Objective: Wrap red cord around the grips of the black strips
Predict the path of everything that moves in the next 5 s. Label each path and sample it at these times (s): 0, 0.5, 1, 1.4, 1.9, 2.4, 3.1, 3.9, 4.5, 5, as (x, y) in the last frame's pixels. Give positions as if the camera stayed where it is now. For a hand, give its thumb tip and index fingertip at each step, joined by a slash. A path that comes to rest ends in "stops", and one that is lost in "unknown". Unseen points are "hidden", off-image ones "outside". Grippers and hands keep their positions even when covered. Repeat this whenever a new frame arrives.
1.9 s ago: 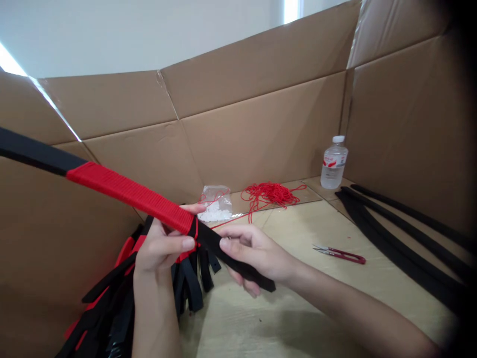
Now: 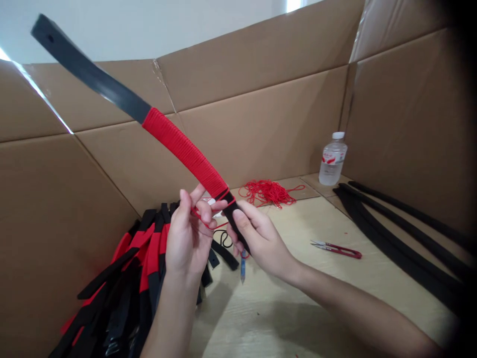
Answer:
black strip with red-wrapped grip: (186, 152) (207, 155) (208, 157) (192, 171) (188, 176) (183, 179) (198, 172) (224, 219) (232, 303) (242, 317)
red cord: (267, 193) (271, 192) (271, 192) (274, 192) (275, 192) (278, 193) (277, 191) (276, 208) (277, 217) (274, 214)
left hand: (188, 182)/(206, 187) (194, 193)/(190, 240) (235, 207)/(236, 207) (237, 211)/(237, 219) (237, 215)/(234, 214) (235, 215)/(233, 211) (235, 207)/(228, 213) (238, 256)/(233, 239) outside outside
right hand: (231, 208)/(221, 216) (238, 199)/(233, 202) (240, 193)/(239, 209) (243, 196)/(246, 222) (243, 195)/(249, 225) (244, 197)/(248, 225) (241, 188)/(238, 216) (255, 235)/(278, 256) (272, 344)/outside outside

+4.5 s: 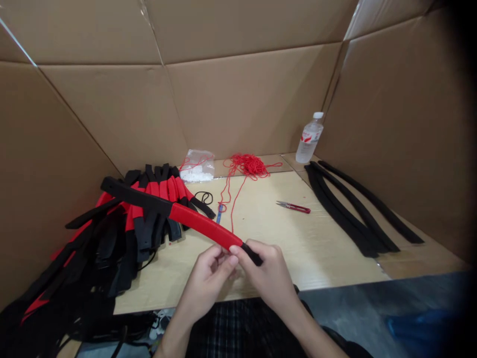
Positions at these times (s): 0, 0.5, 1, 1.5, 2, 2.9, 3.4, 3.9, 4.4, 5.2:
black strip with red-wrapped grip: (205, 226) (212, 236) (218, 229) (226, 232) (231, 231) (222, 233) (221, 229) (227, 233) (230, 231) (232, 235)
red cord: (248, 166) (247, 167) (248, 169) (246, 171) stops
left hand: (239, 252)/(238, 260) (234, 269)/(233, 281) (234, 266)/(231, 278) (229, 265)/(233, 279) (233, 270)/(234, 282) (234, 265)/(232, 284) (237, 265)/(236, 282) (241, 271)/(244, 282) (239, 265)/(237, 282) (244, 274)/(235, 285)
right hand: (231, 247)/(240, 268) (239, 254)/(242, 282) (244, 252)/(239, 287) (240, 291)/(230, 293) (251, 283)/(242, 312) (246, 281)/(229, 311) (247, 280)/(243, 308) (253, 283)/(251, 323) (241, 290)/(229, 296) (255, 286)/(244, 328)

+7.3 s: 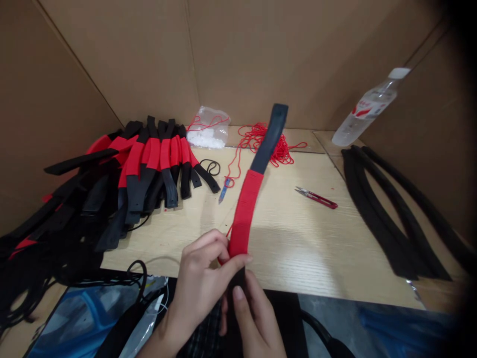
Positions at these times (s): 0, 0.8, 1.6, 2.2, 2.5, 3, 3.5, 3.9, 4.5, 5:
black strip with red-wrapped grip: (244, 212) (239, 219) (247, 215) (237, 217) (231, 216) (234, 205) (248, 208) (216, 247) (214, 238) (209, 224)
left hand: (244, 251)/(225, 271) (255, 275)/(231, 286) (256, 256)/(238, 278) (249, 259)/(235, 286) (245, 260)/(238, 286) (246, 261)/(253, 252) (260, 216)/(261, 212) (272, 222)/(256, 236) (273, 214)/(256, 232) (249, 191)/(239, 209)
right hand: (233, 289)/(228, 269) (250, 291)/(230, 300) (252, 276)/(234, 301) (256, 265)/(232, 295) (250, 262)/(235, 297) (264, 234)/(276, 267) (255, 217)/(288, 229) (252, 237)/(290, 232) (253, 229)/(278, 227) (303, 183)/(311, 182)

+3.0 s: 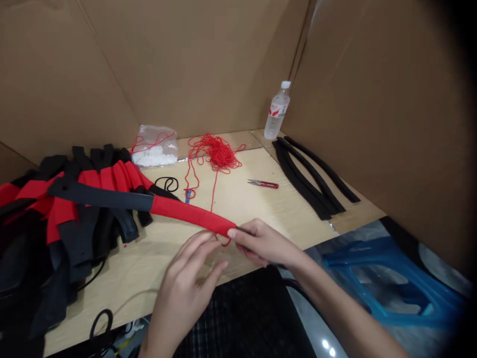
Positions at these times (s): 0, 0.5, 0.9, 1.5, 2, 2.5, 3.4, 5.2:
black strip with red-wrapped grip: (194, 215) (205, 213) (184, 259) (183, 252) (176, 241) (163, 239) (164, 241) (170, 244)
red thread snips: (265, 184) hidden hidden hidden (261, 183) (249, 181) (201, 209) (203, 218)
left hand: (218, 260)/(220, 248) (214, 216)/(217, 212) (227, 217)/(218, 234) (228, 210)/(220, 231) (206, 198)/(203, 216) (184, 192)/(186, 208) (192, 205)/(185, 221) (202, 213)/(193, 230)
right hand: (224, 230)/(243, 252) (212, 218)/(242, 218) (213, 236)/(243, 220) (216, 229)/(237, 219) (250, 176)/(255, 174) (248, 183)/(252, 184) (200, 207)/(207, 222) (201, 215)/(213, 230)

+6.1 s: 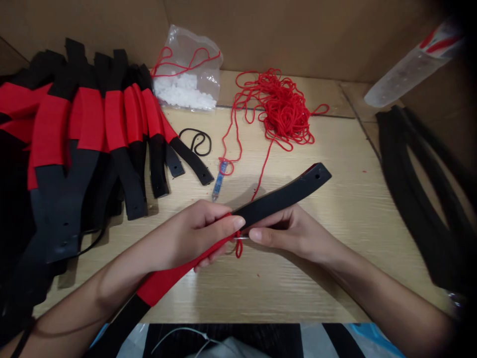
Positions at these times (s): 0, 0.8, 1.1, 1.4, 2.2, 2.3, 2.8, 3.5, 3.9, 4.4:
black strip with red-wrapped grip: (186, 262) (187, 262) (186, 259) (173, 249) (143, 220) (143, 218) (146, 215) (151, 221) (159, 225) (177, 251)
red thread snips: (247, 237) (246, 240) (251, 238) (298, 179) (290, 179) hidden hidden hidden hidden hidden
slim blue tube: (219, 181) (219, 181) (219, 181) (219, 181) (219, 181) (219, 181) (212, 186) (233, 172) (262, 158) (262, 187)
left hand: (247, 218)/(230, 246) (248, 220)/(224, 244) (243, 214)/(223, 239) (228, 196)/(219, 218) (187, 150)/(183, 179) (186, 149)/(181, 179) (183, 146)/(179, 178) (191, 152)/(185, 181) (205, 164)/(197, 191) (233, 194)/(222, 217)
right hand: (247, 236)/(237, 238) (247, 236)/(247, 253) (251, 236)/(246, 245) (276, 178)/(268, 177) (275, 168)/(268, 160) (253, 174)/(241, 170) (232, 175)/(222, 177) (261, 167)/(255, 171) (265, 132)/(281, 146) (268, 160)/(265, 175)

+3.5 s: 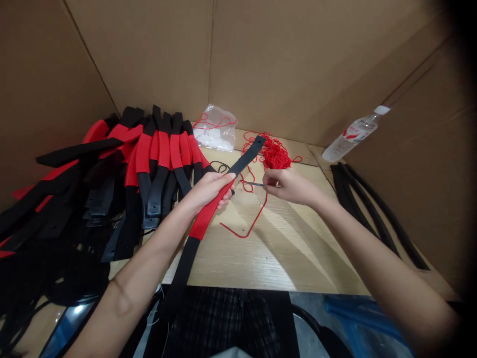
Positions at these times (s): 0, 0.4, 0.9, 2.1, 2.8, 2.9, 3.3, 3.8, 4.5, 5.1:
black strip with red-wrapped grip: (208, 210) (211, 213) (223, 229) (229, 227) stops
slim blue tube: (257, 185) (277, 175) (275, 191) (275, 194) stops
left hand: (237, 172)/(232, 187) (242, 180)/(237, 194) (256, 198)/(249, 212) (257, 201)/(251, 217) stops
right hand: (269, 186)/(265, 189) (275, 167)/(282, 174) (276, 180)/(274, 188) (273, 188)/(268, 195) (272, 188)/(268, 195) (273, 187)/(270, 194) (273, 189)/(269, 195) (274, 188)/(270, 194) (274, 188)/(270, 193) (272, 190)/(268, 197)

